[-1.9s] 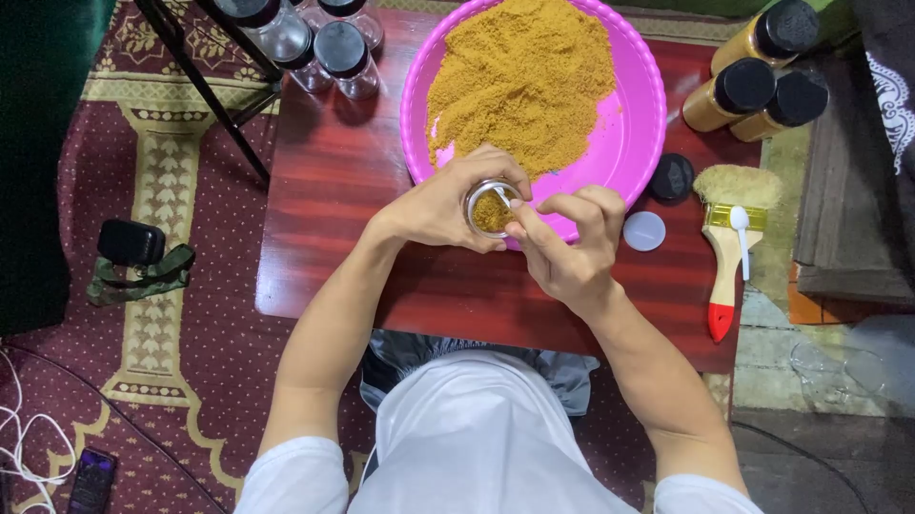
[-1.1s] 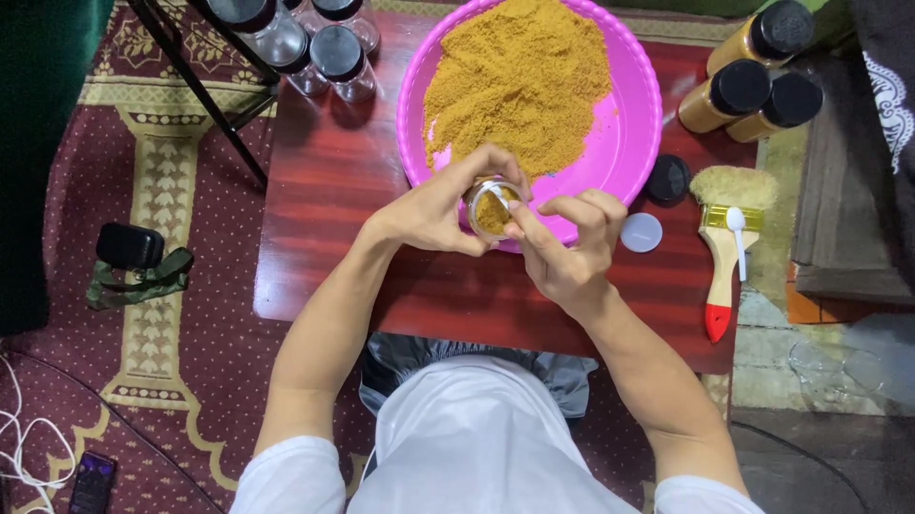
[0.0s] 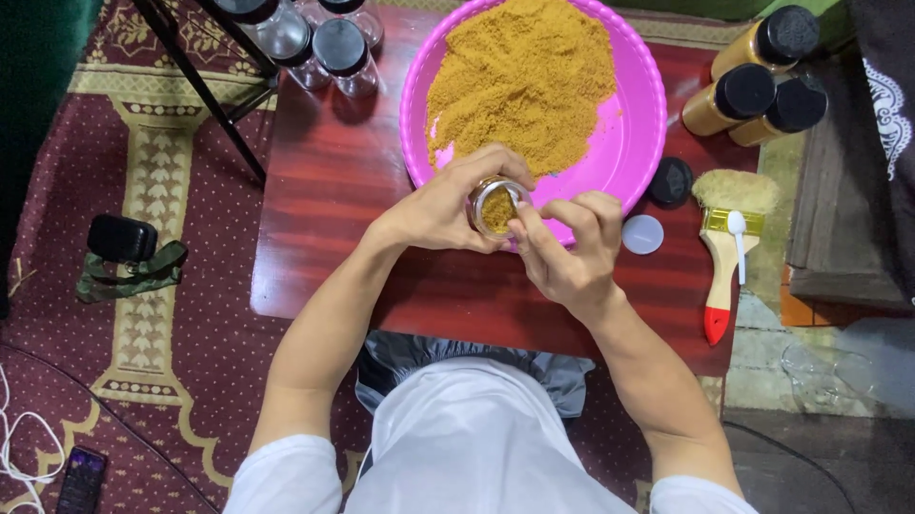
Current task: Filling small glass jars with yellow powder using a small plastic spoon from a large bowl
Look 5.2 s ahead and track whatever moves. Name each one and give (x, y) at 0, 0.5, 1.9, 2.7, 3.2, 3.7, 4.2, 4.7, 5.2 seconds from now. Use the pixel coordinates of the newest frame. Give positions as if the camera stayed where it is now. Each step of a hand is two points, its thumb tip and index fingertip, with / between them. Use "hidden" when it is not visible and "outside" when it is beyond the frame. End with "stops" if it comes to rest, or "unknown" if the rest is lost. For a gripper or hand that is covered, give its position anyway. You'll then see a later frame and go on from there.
left hand: (506, 245)/(530, 186) (507, 250)/(532, 190) (513, 246)/(528, 175) (520, 241)/(536, 162) (518, 242)/(542, 174) (517, 242)/(533, 183) (514, 238)/(532, 177) (506, 237)/(540, 182) (521, 235)/(532, 178)

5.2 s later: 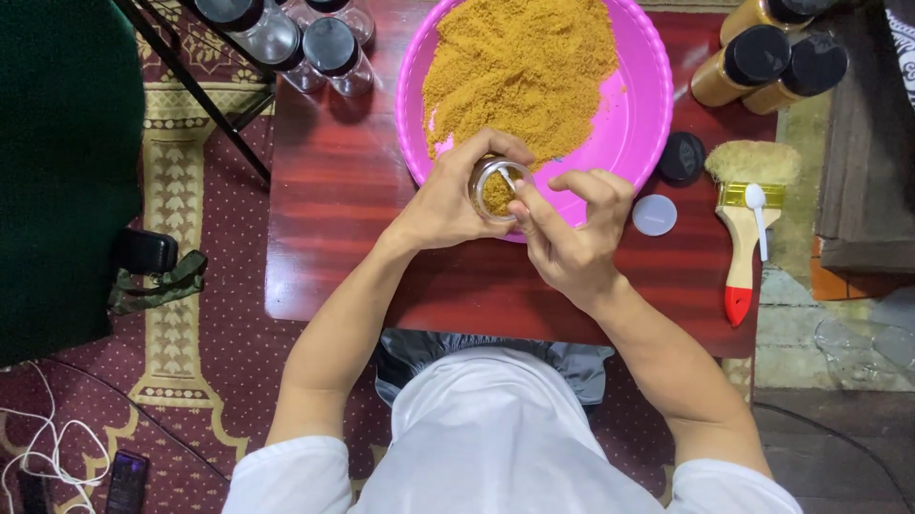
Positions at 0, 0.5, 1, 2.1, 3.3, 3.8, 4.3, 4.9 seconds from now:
left hand: (520, 224)/(526, 163) (510, 227)/(531, 170) (512, 228)/(527, 164) (508, 226)/(524, 163) (508, 229)/(527, 156) (516, 227)/(521, 163) (499, 232)/(527, 160) (509, 233)/(516, 169)

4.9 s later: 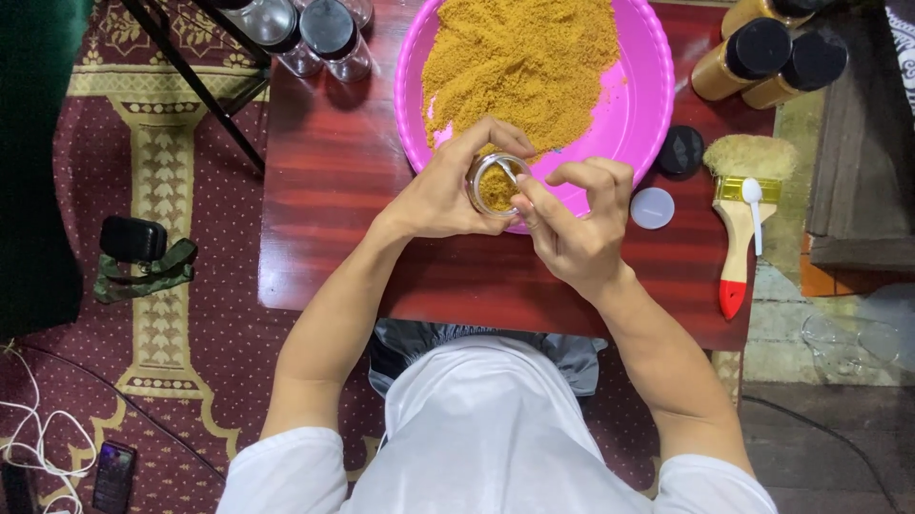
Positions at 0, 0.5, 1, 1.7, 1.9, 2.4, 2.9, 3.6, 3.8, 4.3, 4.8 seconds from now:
left hand: (513, 223)/(522, 158) (498, 221)/(532, 158) (497, 221)/(520, 159) (505, 223)/(531, 161) (508, 224)/(540, 162) (514, 230)/(513, 155) (510, 228)/(538, 165) (514, 233)/(527, 165) (516, 234)/(531, 166) (512, 227)/(538, 160) (505, 224)/(525, 163)

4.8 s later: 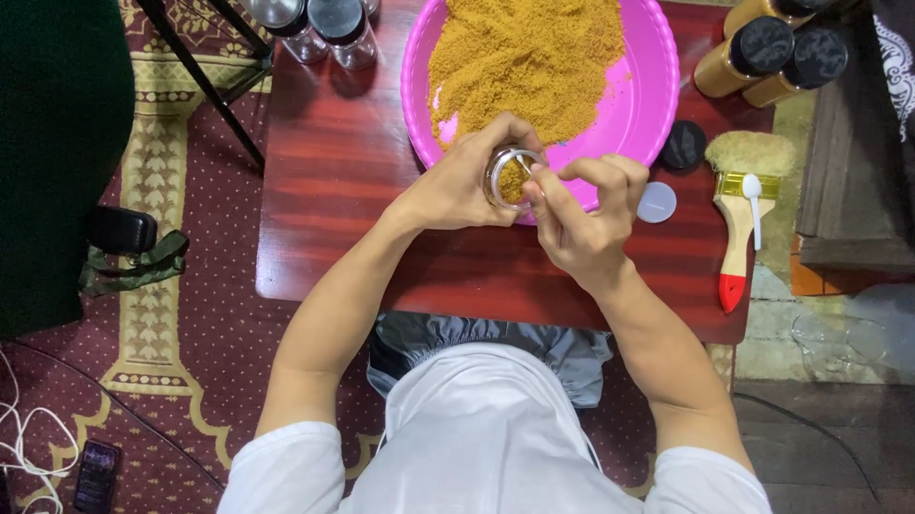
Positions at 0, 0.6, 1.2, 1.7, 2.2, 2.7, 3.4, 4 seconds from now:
open clear jar of yellow powder: (515, 177) (513, 173) (513, 173) (519, 168) (521, 164) (524, 155) stops
small white plastic spoon: (525, 168) (520, 164) (525, 163) (527, 162) stops
left hand: (514, 212)/(537, 150) (509, 206)/(547, 148) (514, 203)/(543, 139) (523, 195)/(548, 136) (520, 192)/(549, 131) (546, 180)/(554, 118) (543, 175)/(554, 116) (536, 182)/(553, 118)

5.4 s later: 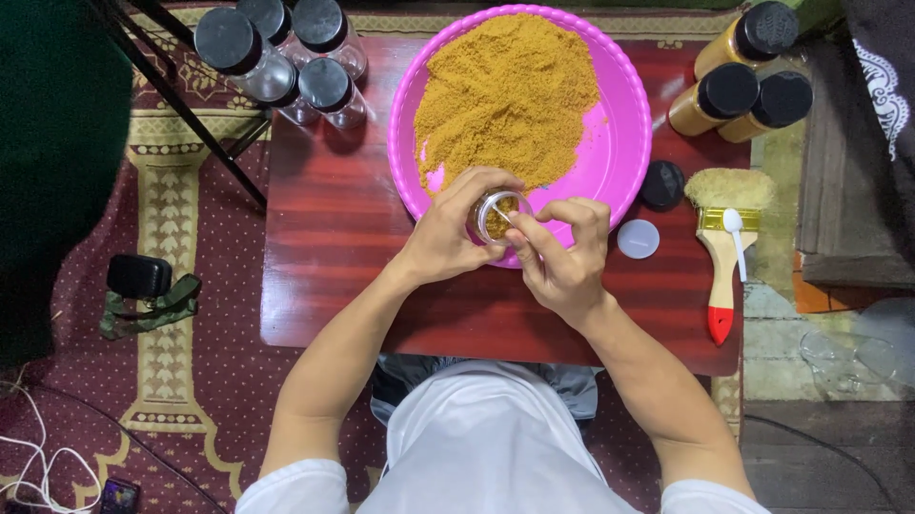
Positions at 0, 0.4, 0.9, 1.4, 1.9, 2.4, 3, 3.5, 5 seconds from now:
open clear jar of yellow powder: (499, 216) (500, 220) (500, 224) (498, 226) (491, 221) (495, 219) (504, 182) (510, 74) (498, 62)
small white plastic spoon: (503, 216) (508, 222) (505, 226) (501, 230) (505, 226) (497, 231) (514, 188) (568, 46) (511, 88)
left hand: (506, 239)/(522, 185) (508, 243)/(521, 186) (513, 248)/(522, 193) (516, 252)/(519, 194) (505, 243)/(513, 186) (511, 242)/(518, 184) (514, 209)/(528, 142) (547, 101)/(520, 37) (528, 70)/(511, 30)
right hand: (508, 230)/(510, 213) (515, 243)/(516, 227) (509, 240)/(511, 224) (504, 245)/(507, 230) (516, 252)/(521, 233) (501, 246)/(507, 231) (525, 203)/(528, 195) (594, 22)/(594, 47) (518, 85)/(514, 86)

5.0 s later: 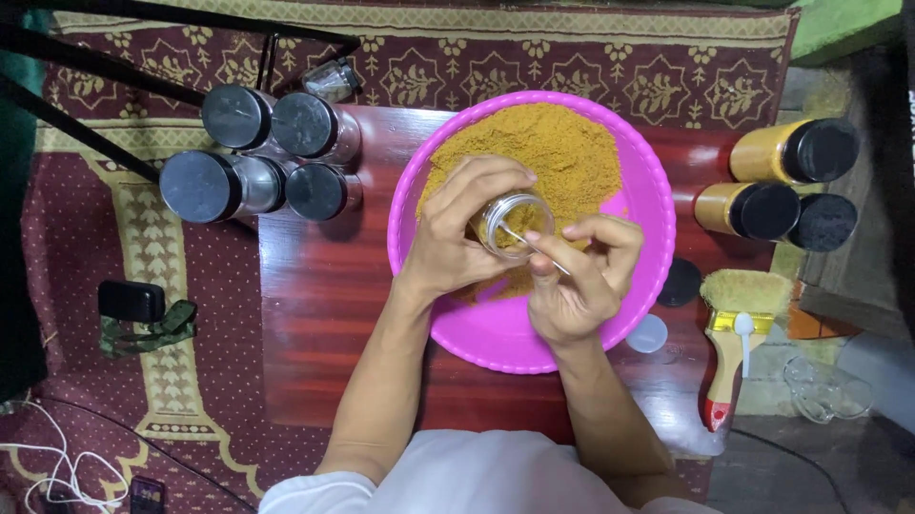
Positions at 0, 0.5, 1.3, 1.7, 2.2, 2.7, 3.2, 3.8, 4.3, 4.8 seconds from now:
open clear jar of yellow powder: (513, 223) (513, 237) (506, 246) (503, 243) (511, 242) (513, 241) (508, 246) (504, 238) stops
small white plastic spoon: (526, 243) (532, 250) (528, 254) (527, 260) (542, 257) (544, 255) (531, 257) (544, 269) (522, 261) (522, 246)
left hand: (549, 237)/(532, 182) (547, 248)/(541, 201) (544, 256)/(534, 211) (544, 262)/(528, 209) (545, 262)/(535, 203) (531, 268)/(538, 206) (548, 273)/(530, 213) (525, 268)/(526, 201) (545, 275)/(523, 210) (539, 266)/(529, 199)
right hand: (535, 253)/(531, 229) (519, 243)/(523, 227) (517, 245)/(519, 229) (527, 262)/(530, 243) (538, 258)/(542, 238) (540, 254)/(542, 238) (523, 259)/(526, 236) (531, 267)/(538, 247) (520, 277)/(520, 245) (521, 253)/(520, 230)

